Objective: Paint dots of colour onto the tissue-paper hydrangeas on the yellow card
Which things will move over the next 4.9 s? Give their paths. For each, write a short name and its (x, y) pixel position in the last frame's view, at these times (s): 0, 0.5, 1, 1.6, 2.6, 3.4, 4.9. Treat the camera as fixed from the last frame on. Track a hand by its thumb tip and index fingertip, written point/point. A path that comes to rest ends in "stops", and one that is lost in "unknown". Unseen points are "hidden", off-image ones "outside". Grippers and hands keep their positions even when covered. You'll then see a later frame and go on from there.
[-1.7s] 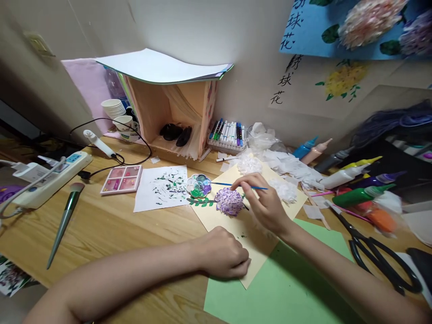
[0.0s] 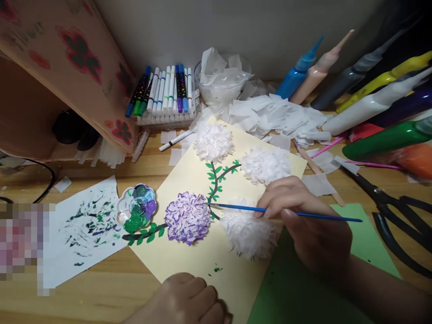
thin blue paintbrush: (280, 212) (285, 214) (284, 216) (205, 248) (301, 242) (287, 222) (297, 240)
right hand: (284, 209)/(269, 218) (284, 210)/(270, 222) (284, 213)/(270, 223) (209, 249)/(193, 255) (328, 238)/(289, 244) (310, 218)/(276, 226) (320, 239)/(289, 247)

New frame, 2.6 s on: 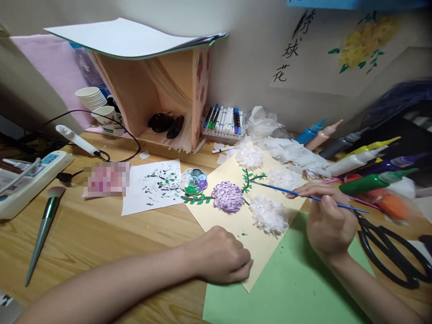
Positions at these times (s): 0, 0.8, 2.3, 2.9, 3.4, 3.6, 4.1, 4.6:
thin blue paintbrush: (309, 197) (301, 199) (306, 206) (299, 204) (300, 203) (305, 204) (302, 204) (306, 206)
right hand: (322, 195)/(303, 197) (314, 198)/(294, 201) (319, 205)/(301, 210) (308, 202)/(292, 207) (309, 202)/(293, 206) (317, 202)/(297, 207) (312, 202)/(295, 208) (316, 204)/(298, 210)

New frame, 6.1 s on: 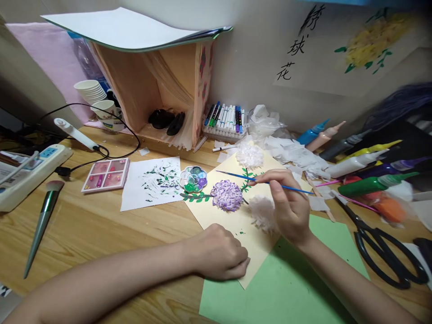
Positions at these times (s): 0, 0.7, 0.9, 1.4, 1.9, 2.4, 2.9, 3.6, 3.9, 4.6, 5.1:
thin blue paintbrush: (263, 182) (302, 231) (295, 238) (293, 238) (294, 237) (294, 236) (291, 231) (297, 223) (294, 222) (296, 225) (297, 227)
right hand: (272, 183)/(256, 185) (309, 230)/(299, 233) (297, 237)/(290, 241) (295, 236)/(286, 242) (294, 236)/(285, 239) (296, 236)/(286, 240) (290, 231)/(277, 231) (303, 229)/(282, 224) stops

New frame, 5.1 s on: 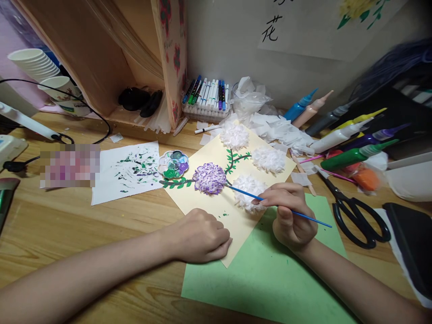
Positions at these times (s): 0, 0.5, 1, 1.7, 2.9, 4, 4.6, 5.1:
thin blue paintbrush: (275, 205) (274, 204) (279, 201) (274, 195) (217, 173) (271, 180) (275, 184) (252, 185)
right hand: (280, 209)/(261, 204) (280, 209)/(261, 205) (289, 204)/(267, 201) (280, 197)/(260, 195) (222, 176)/(210, 177) (278, 175)/(263, 184) (283, 179)/(264, 188) (255, 183)/(240, 190)

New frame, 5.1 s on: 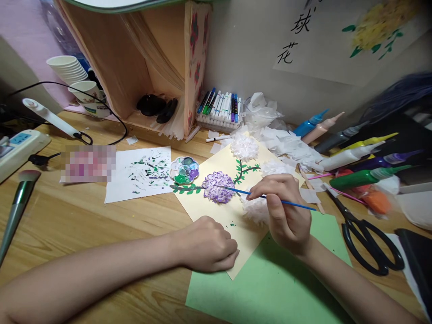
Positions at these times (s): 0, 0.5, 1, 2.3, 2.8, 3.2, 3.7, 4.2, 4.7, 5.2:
thin blue paintbrush: (266, 198) (249, 183) (239, 172) (251, 154) (237, 163) (235, 165) (244, 162) (243, 165) (241, 165) (238, 165)
right hand: (269, 196)/(253, 201) (247, 181)/(239, 190) (230, 167)/(232, 179) (250, 144)/(243, 164) (232, 154)/(230, 170) (231, 157)/(230, 170) (239, 153)/(235, 170) (239, 157)/(235, 173) stops

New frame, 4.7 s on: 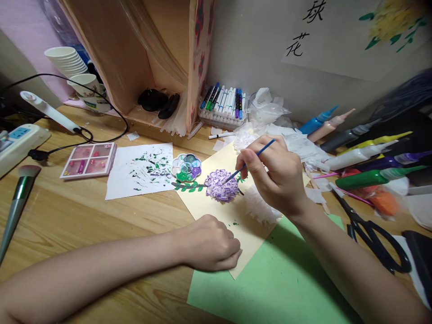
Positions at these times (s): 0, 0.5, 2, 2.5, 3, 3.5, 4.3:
thin blue paintbrush: (248, 163) (244, 163) (249, 154) (256, 159) (245, 164) (257, 154) (227, 160)
right hand: (244, 154)/(239, 171) (242, 154)/(238, 171) (253, 146)/(236, 163) (257, 148)/(246, 171) (245, 154)/(237, 173) (257, 147)/(239, 162) (228, 159)/(218, 166)

